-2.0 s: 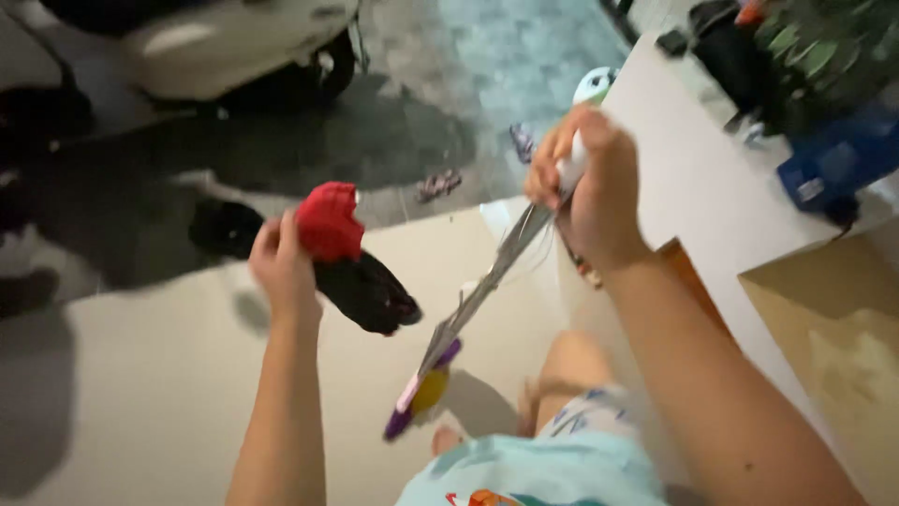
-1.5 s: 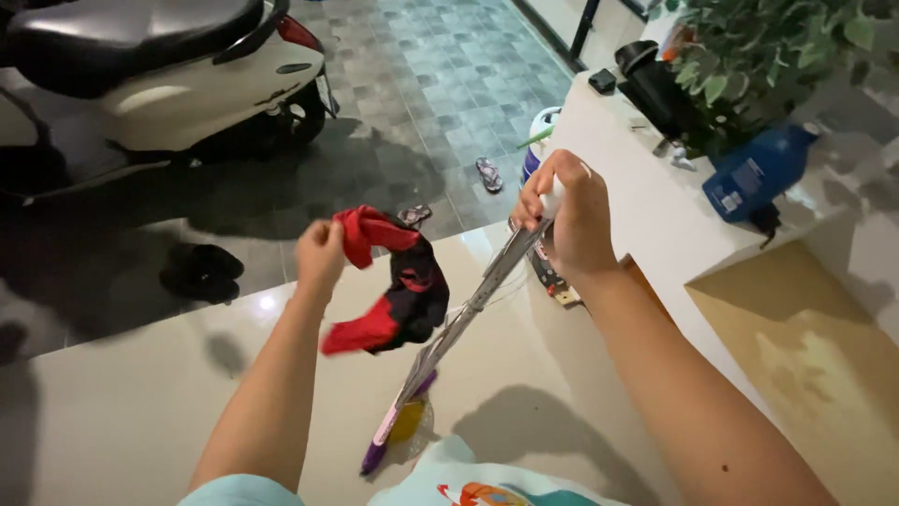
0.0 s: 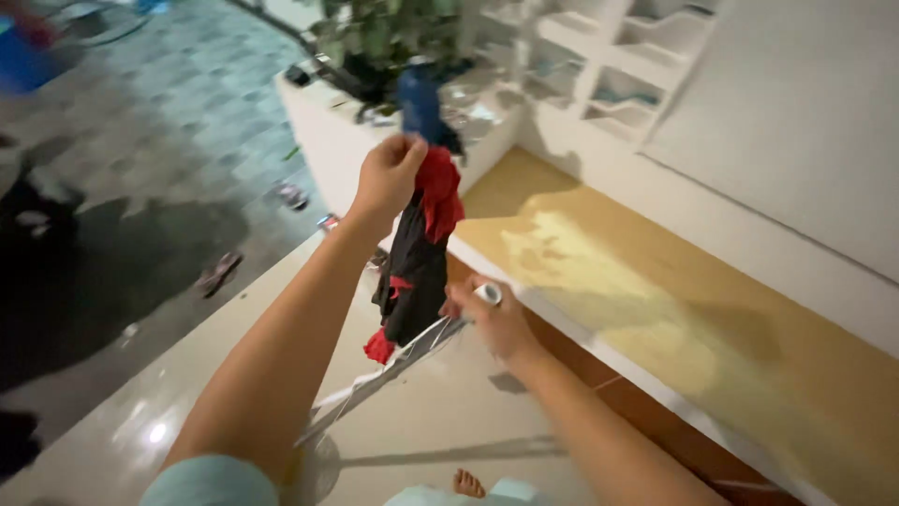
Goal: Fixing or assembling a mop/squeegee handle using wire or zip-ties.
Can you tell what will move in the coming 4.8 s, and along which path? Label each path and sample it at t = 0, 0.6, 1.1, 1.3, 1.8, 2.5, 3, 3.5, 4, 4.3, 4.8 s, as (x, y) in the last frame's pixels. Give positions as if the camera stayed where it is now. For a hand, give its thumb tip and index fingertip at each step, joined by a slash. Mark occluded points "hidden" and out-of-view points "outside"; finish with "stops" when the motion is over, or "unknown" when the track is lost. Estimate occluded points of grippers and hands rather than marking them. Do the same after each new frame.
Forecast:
broom with purple and yellow bristles: (386, 374) (395, 379) (477, 337) (535, 330) (485, 296) (446, 268) (420, 252) (413, 240) (406, 226) (393, 245) (400, 233)
red and black cloth: (419, 246) (583, 254) stops
left hand: (421, 143)/(426, 156) (387, 341)/(397, 301) (506, 329)/(490, 340) (571, 314)/(547, 332) (499, 296)/(495, 304) (481, 276)/(475, 273) (451, 253)/(447, 259) (442, 240)/(443, 255) (438, 213)/(438, 243) (420, 241)/(421, 235) (436, 222)/(436, 244)
right hand: (455, 288)/(461, 307) (461, 293)/(467, 319) (595, 187)/(600, 234) (585, 154)/(608, 194) (508, 200)/(534, 237) (449, 224)/(461, 237) (399, 204)/(420, 215) (350, 189)/(382, 200) (342, 122)/(364, 138) (314, 194)/(341, 203) (349, 146)/(375, 154)

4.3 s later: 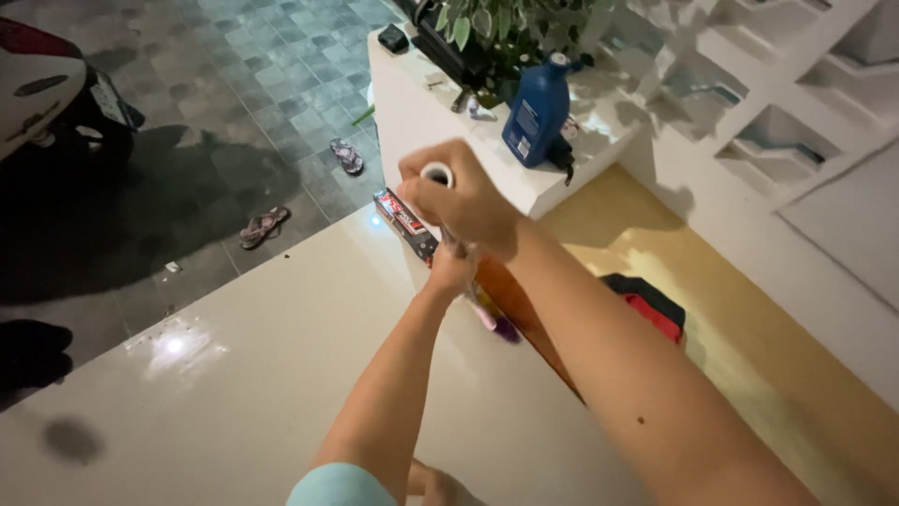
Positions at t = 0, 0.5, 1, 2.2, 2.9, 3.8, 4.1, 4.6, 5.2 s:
broom with purple and yellow bristles: (458, 253) (474, 248) (475, 258) (506, 280) (376, 277) (307, 241) stops
black shock absorber box: (405, 225) (405, 225) (405, 225) (405, 225) (405, 225) (405, 225) (378, 184) (395, 185) (403, 188)
left hand: (478, 245)/(480, 238) (507, 235)/(498, 257) (498, 248)/(494, 236) (547, 275)/(530, 285) (410, 282)/(399, 289) (315, 235)/(314, 242) (305, 240)/(306, 246) stops
right hand: (401, 195)/(429, 212) (466, 152)/(493, 169) (433, 185)/(461, 206) (481, 77)/(486, 118) (411, 203)/(423, 234) (413, 235)/(421, 230) (415, 248)/(427, 239) (430, 249)/(451, 219) (425, 233)/(453, 217)

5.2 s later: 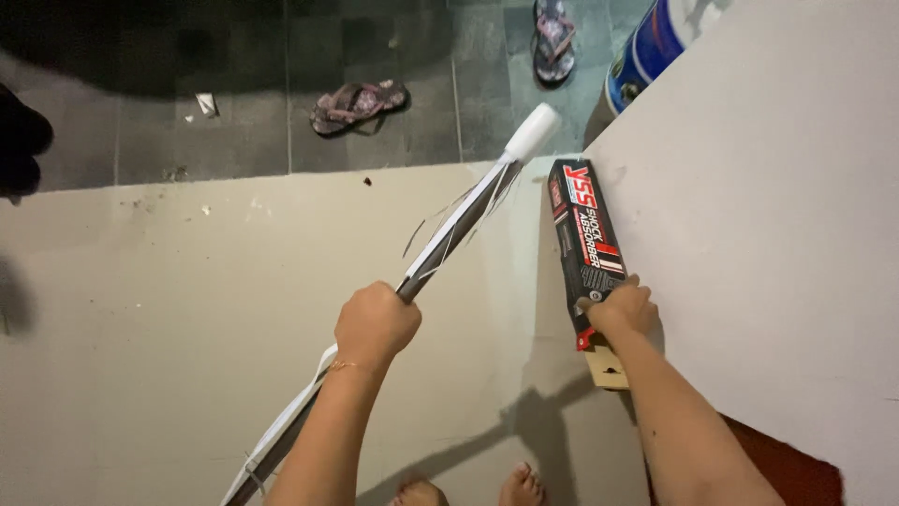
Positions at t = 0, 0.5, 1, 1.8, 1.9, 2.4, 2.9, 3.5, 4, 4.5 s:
broom with purple and yellow bristles: (386, 309) (385, 320) (391, 310) (408, 305) (410, 308) (413, 310) (409, 310) (386, 393) outside hidden
black shock absorber box: (589, 250) (605, 297) (594, 297) (598, 329) (598, 326) (584, 325) (587, 330) (558, 381) stops
left hand: (401, 304)/(393, 312) (399, 313)/(392, 325) (405, 306)/(397, 315) (423, 298)/(413, 308) (423, 302)/(413, 310) (427, 305)/(416, 315) (425, 305)/(415, 315) (408, 377)/(399, 383) outside outside
right hand: (579, 302)/(631, 288) (616, 291)/(648, 280) (608, 311)/(640, 301) (618, 351)/(633, 341) (625, 349)/(635, 341) (608, 334)/(624, 330) (585, 367)/(610, 315) (543, 312)/(554, 329) unknown

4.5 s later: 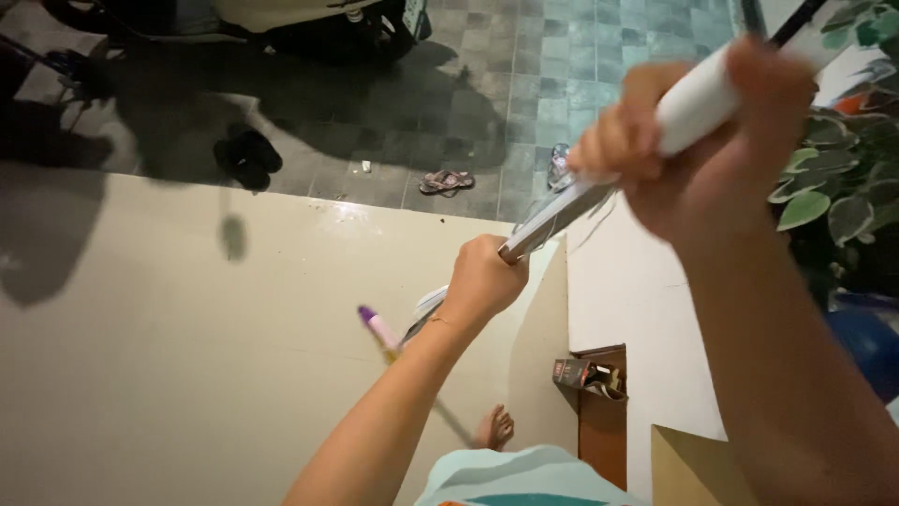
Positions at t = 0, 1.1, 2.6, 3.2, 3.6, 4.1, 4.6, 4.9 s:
broom with purple and yellow bristles: (494, 264) (527, 239) (686, 243) (673, 236) (689, 217) (653, 236) (565, 185) (375, 165)
left hand: (517, 255)/(506, 269) (566, 231)/(540, 254) (689, 252)/(663, 260) (685, 242)/(654, 253) (690, 225)/(666, 228) (658, 248)/(637, 252) (580, 200)/(561, 209) (429, 167)/(414, 178)
right hand: (738, 64)/(651, 171) (725, 15)/(682, 120) (878, 59)/(857, 118) (858, 94)/(850, 141) outside/(884, 135) (797, 58)/(781, 113) outside/(740, 77) outside/(500, 14)

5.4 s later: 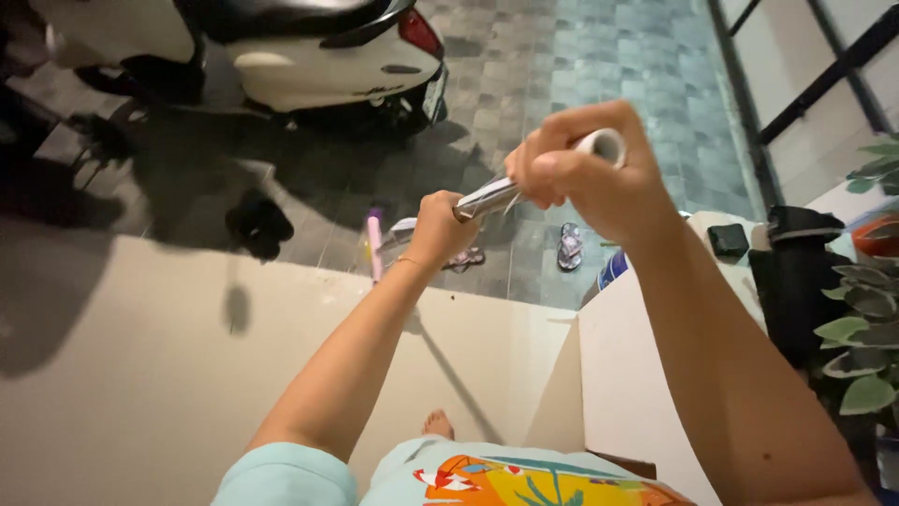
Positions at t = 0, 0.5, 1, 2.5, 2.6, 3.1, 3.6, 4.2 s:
broom with purple and yellow bristles: (455, 215) (537, 243) (647, 229) (424, 271) (362, 317) (287, 424) (207, 447) outside
pinkish-brown patterned flip-flop: (465, 259) (496, 254) (568, 242) (507, 293) stops
left hand: (477, 217)/(472, 219) (551, 251)/(548, 248) (648, 247)/(634, 249) (452, 268)/(439, 282) (393, 310)/(382, 324) (337, 389)/(338, 401) (298, 366)/(308, 383) outside
right hand: (551, 162)/(572, 195) (574, 251)/(586, 261) (744, 180)/(755, 208) (552, 120)/(545, 155) (443, 193)/(444, 220) (271, 359)/(288, 370) outside outside

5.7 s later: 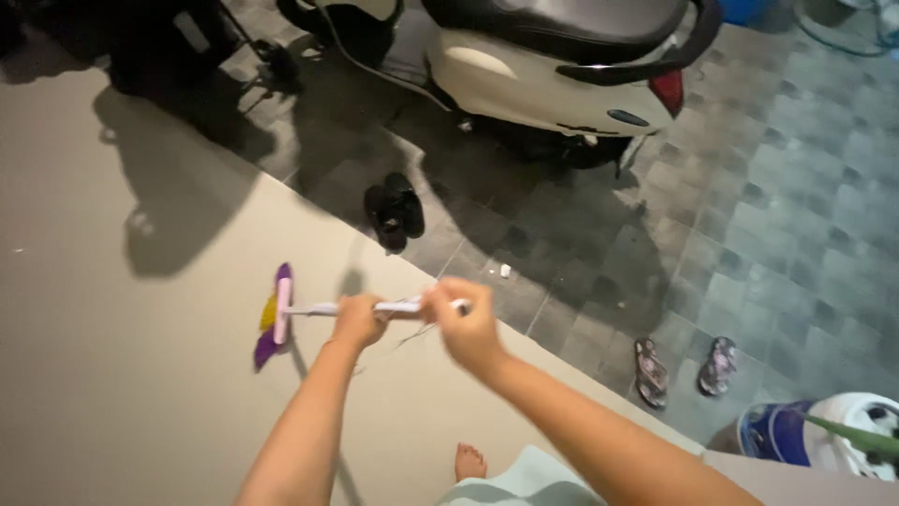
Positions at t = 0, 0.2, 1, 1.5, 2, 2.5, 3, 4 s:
broom with purple and yellow bristles: (371, 309) (468, 267) (560, 265) (513, 271) (635, 279) (611, 327) (603, 363) outside
left hand: (388, 309)/(386, 309) (480, 277)/(472, 277) (580, 284)/(557, 286) (530, 288)/(505, 290) (639, 284)/(609, 293) (610, 331)/(577, 335) (595, 349)/(580, 355) (346, 461)/(331, 468)
right hand: (430, 284)/(426, 306) (545, 206)/(540, 234) (662, 194)/(652, 225) (634, 202)/(624, 224) (725, 229)/(759, 261) (801, 271)/(808, 288) (728, 318)/(766, 329) (348, 474)/(360, 504)

